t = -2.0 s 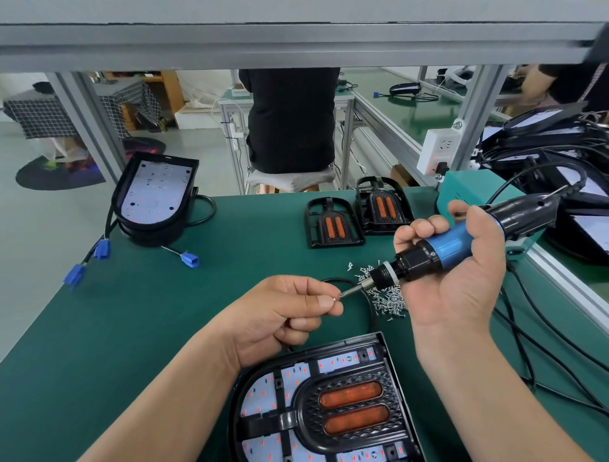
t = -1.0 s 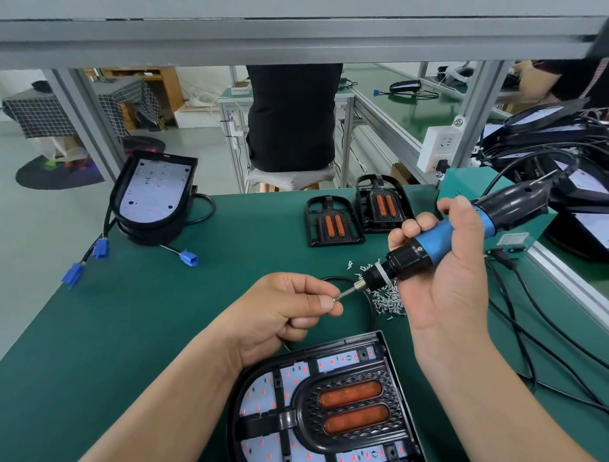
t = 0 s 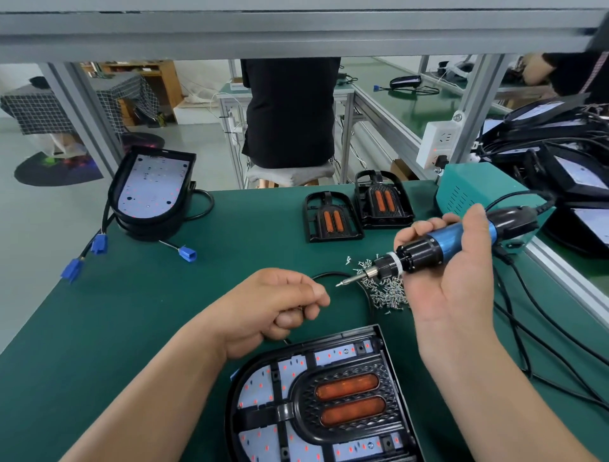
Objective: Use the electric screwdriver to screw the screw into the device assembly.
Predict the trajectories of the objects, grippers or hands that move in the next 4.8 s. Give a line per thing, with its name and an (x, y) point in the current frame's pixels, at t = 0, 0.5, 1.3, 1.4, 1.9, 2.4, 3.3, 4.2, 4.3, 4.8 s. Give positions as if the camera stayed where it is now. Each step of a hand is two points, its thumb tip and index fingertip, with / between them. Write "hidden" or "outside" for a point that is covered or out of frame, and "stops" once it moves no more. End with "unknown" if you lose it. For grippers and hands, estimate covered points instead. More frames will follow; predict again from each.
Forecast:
blue and black electric screwdriver: (447, 243) (477, 224) (442, 226) (439, 226) (427, 223) (443, 233) (442, 246) (441, 246) (440, 246) (432, 244)
small silver screw: (339, 285) (362, 322) (358, 343) (357, 344) (356, 346) (355, 349) hidden hidden hidden hidden
left hand: (322, 294)/(326, 305) (336, 338)/(327, 340) (336, 338)/(326, 342) (337, 339)/(328, 341) (337, 339)/(328, 346) (338, 339)/(330, 344) (322, 312)/(338, 309) (326, 313)/(340, 309) (327, 313)/(340, 310) (323, 306)/(331, 298)
right hand: (464, 204)/(443, 218) (470, 194)/(460, 187) (415, 213)/(406, 199) (410, 215)/(401, 201) (390, 225)/(392, 217) (413, 246)/(383, 211) (439, 216)/(434, 209) (438, 216)/(433, 210) (438, 217)/(432, 210) (445, 207)/(426, 221)

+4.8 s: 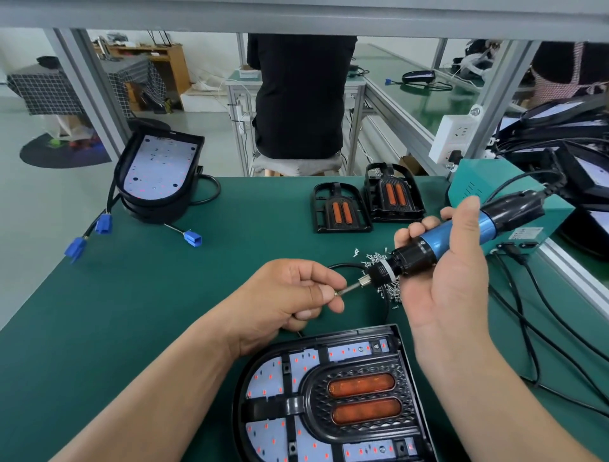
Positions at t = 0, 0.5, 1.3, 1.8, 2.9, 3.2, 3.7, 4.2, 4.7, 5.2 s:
blue and black electric screwdriver: (447, 238) (444, 238) (461, 232) (417, 231) (396, 239) (395, 238) (383, 245) (361, 264) (358, 266) (399, 228)
black lamp assembly with orange reflectors: (330, 401) (330, 401) (335, 402) (344, 399) (343, 400) (343, 402) (343, 402) (262, 456) (224, 459) (335, 384)
small silver screw: (337, 293) (334, 289) (335, 295) (296, 356) (284, 371) (284, 370) (272, 379) (244, 425) (253, 414) (303, 334)
left hand: (330, 297)/(339, 289) (327, 293)/(336, 286) (306, 334)/(304, 337) (316, 333)/(313, 345) (313, 334)/(315, 341) (312, 334)/(311, 342) (315, 337)/(314, 343) (315, 342)/(307, 337) (304, 319)/(278, 325) (309, 309)/(298, 323)
right hand: (465, 199)/(442, 214) (464, 198)/(439, 213) (474, 192)/(454, 202) (389, 214)/(386, 201) (357, 236)/(354, 213) (357, 237)/(356, 215) (328, 253)/(331, 225) (303, 288)/(302, 246) (312, 270)/(305, 233) (369, 222)/(370, 198)

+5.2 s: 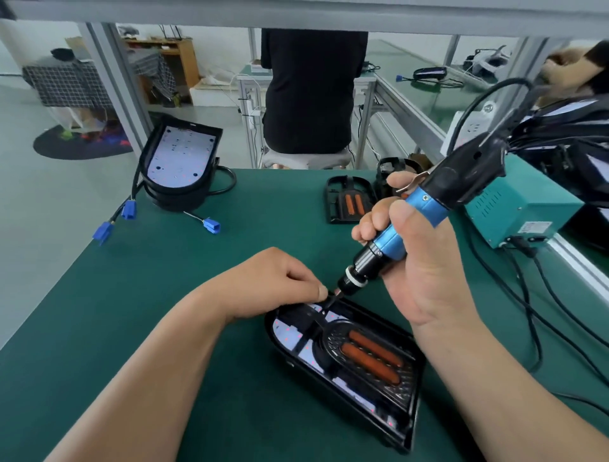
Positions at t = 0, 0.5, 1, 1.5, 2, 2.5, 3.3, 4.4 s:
blue and black electric screwdriver: (415, 215) (452, 214) (459, 215) (460, 216) (463, 216) (461, 216) (455, 216) (449, 221)
black lamp assembly with orange reflectors: (350, 360) (356, 338) (350, 360) stops
small silver screw: hidden hidden hidden hidden (318, 257) (328, 265) stops
left hand: (326, 292)/(315, 305) (320, 284)/(313, 292) (291, 265)/(310, 260) (312, 253)/(328, 259) (316, 259)/(330, 260) (323, 270)/(329, 266) (325, 274)/(331, 270) (328, 259)/(337, 262)
right hand: (387, 209)/(388, 187) (447, 183)/(439, 173) (460, 183)/(451, 176) (464, 183)/(456, 176) (467, 183)/(460, 176) (474, 179)/(463, 177) (463, 181)/(452, 182) (484, 185)/(449, 196)

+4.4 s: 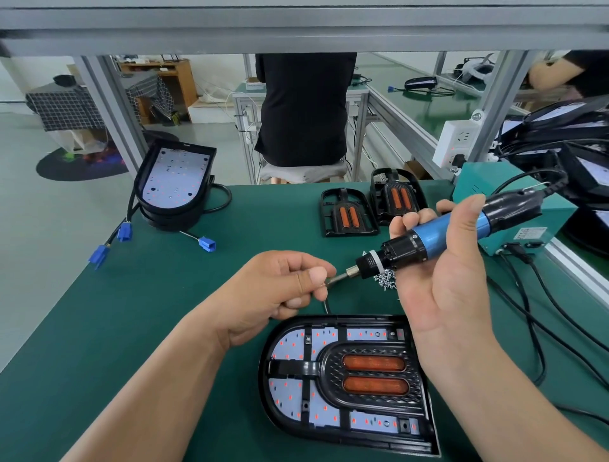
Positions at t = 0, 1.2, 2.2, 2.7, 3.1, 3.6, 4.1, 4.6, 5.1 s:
blue and black electric screwdriver: (440, 233) (425, 238) (404, 249) (398, 254) (395, 258) (449, 238) (456, 238) (458, 236) (463, 230)
black lamp assembly with orange reflectors: (348, 380) (337, 341) (332, 349) (328, 353) (328, 355) (330, 358) (347, 356) stops
small silver screw: (326, 283) (312, 372) (307, 388) (305, 392) (305, 393) hidden hidden hidden hidden
left hand: (321, 275)/(331, 278) (330, 300)/(305, 313) (332, 303)/(309, 316) (331, 307)/(309, 319) (333, 307)/(312, 319) (316, 267)/(316, 299) (304, 255)/(309, 269) (302, 263)/(309, 265) (312, 277)/(322, 269)
right hand: (471, 196)/(439, 208) (393, 231)/(388, 216) (365, 257)/(358, 232) (350, 275)/(348, 252) (348, 276)/(339, 241) (448, 204)/(434, 197) (454, 202)/(448, 201) (455, 202)/(450, 200) (479, 189)/(466, 200)

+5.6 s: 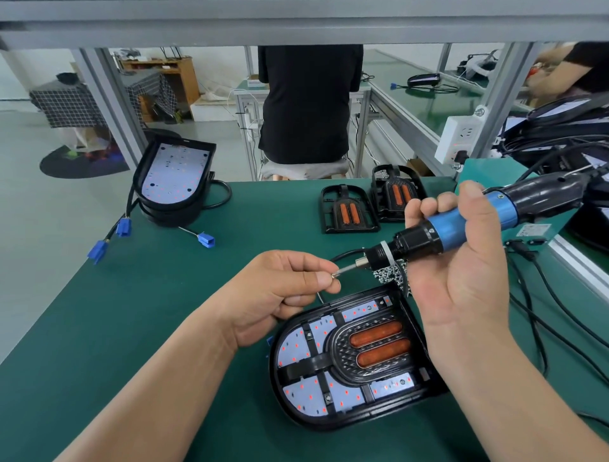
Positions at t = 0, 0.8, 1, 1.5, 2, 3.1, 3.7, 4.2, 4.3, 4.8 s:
blue and black electric screwdriver: (459, 226) (455, 224) (456, 229) (484, 228) (557, 247) (559, 245) (555, 245) (551, 243) (559, 248) (596, 238)
black lamp assembly with orange reflectors: (355, 355) (355, 355) (355, 355) (364, 357) (367, 353) (371, 355) stops
small silver screw: (333, 276) (333, 275) (331, 274) (359, 271) (419, 343) (431, 371) (432, 374) (432, 375) (437, 377) hidden
left hand: (327, 286)/(336, 279) (327, 286)/(333, 276) (323, 274)/(333, 275) (343, 309)/(339, 314) (339, 306)/(332, 314) (338, 310)/(334, 319) stops
right hand: (456, 188)/(460, 195) (470, 187)/(452, 200) (481, 190)/(457, 204) (492, 185)/(483, 200) (545, 210)/(530, 208) (515, 240)/(501, 219) (493, 246)/(494, 230) (491, 241)/(489, 228) (497, 253)/(485, 233) (599, 202)/(536, 190)

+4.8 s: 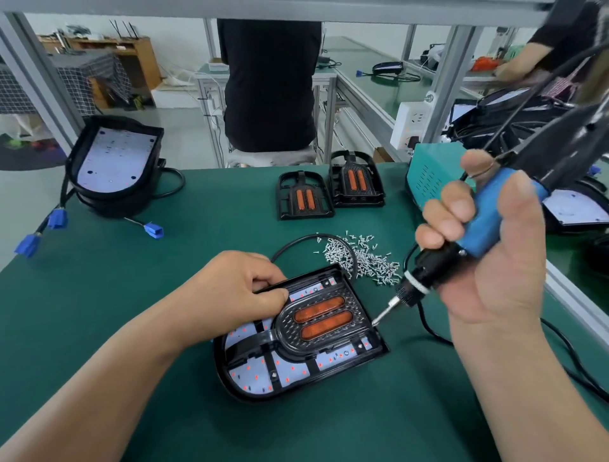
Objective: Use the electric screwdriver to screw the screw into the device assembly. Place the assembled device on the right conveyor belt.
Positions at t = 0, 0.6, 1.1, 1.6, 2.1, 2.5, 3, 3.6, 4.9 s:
blue and black electric screwdriver: (495, 210) (489, 217) (452, 246) (441, 258) (451, 259) stops
black lamp assembly with orange reflectors: (298, 331) (296, 331) (297, 331) (298, 334) (297, 335) (301, 322) (294, 300) (311, 262) (534, 173)
left hand: (284, 293)/(283, 301) (283, 291)/(275, 300) (287, 291)/(285, 294) (287, 295)/(280, 298) (283, 302)/(250, 307) (279, 291)/(249, 299) (274, 267)/(290, 263) (284, 256)/(291, 254) (266, 237)/(278, 265)
right hand: (498, 176)/(454, 168) (468, 201)/(467, 207) (426, 254)/(450, 246) (423, 237)/(447, 215) (337, 266)/(350, 254) (367, 245)/(358, 244) (378, 224)/(369, 216) (358, 204)/(300, 227) (566, 174)/(521, 122)

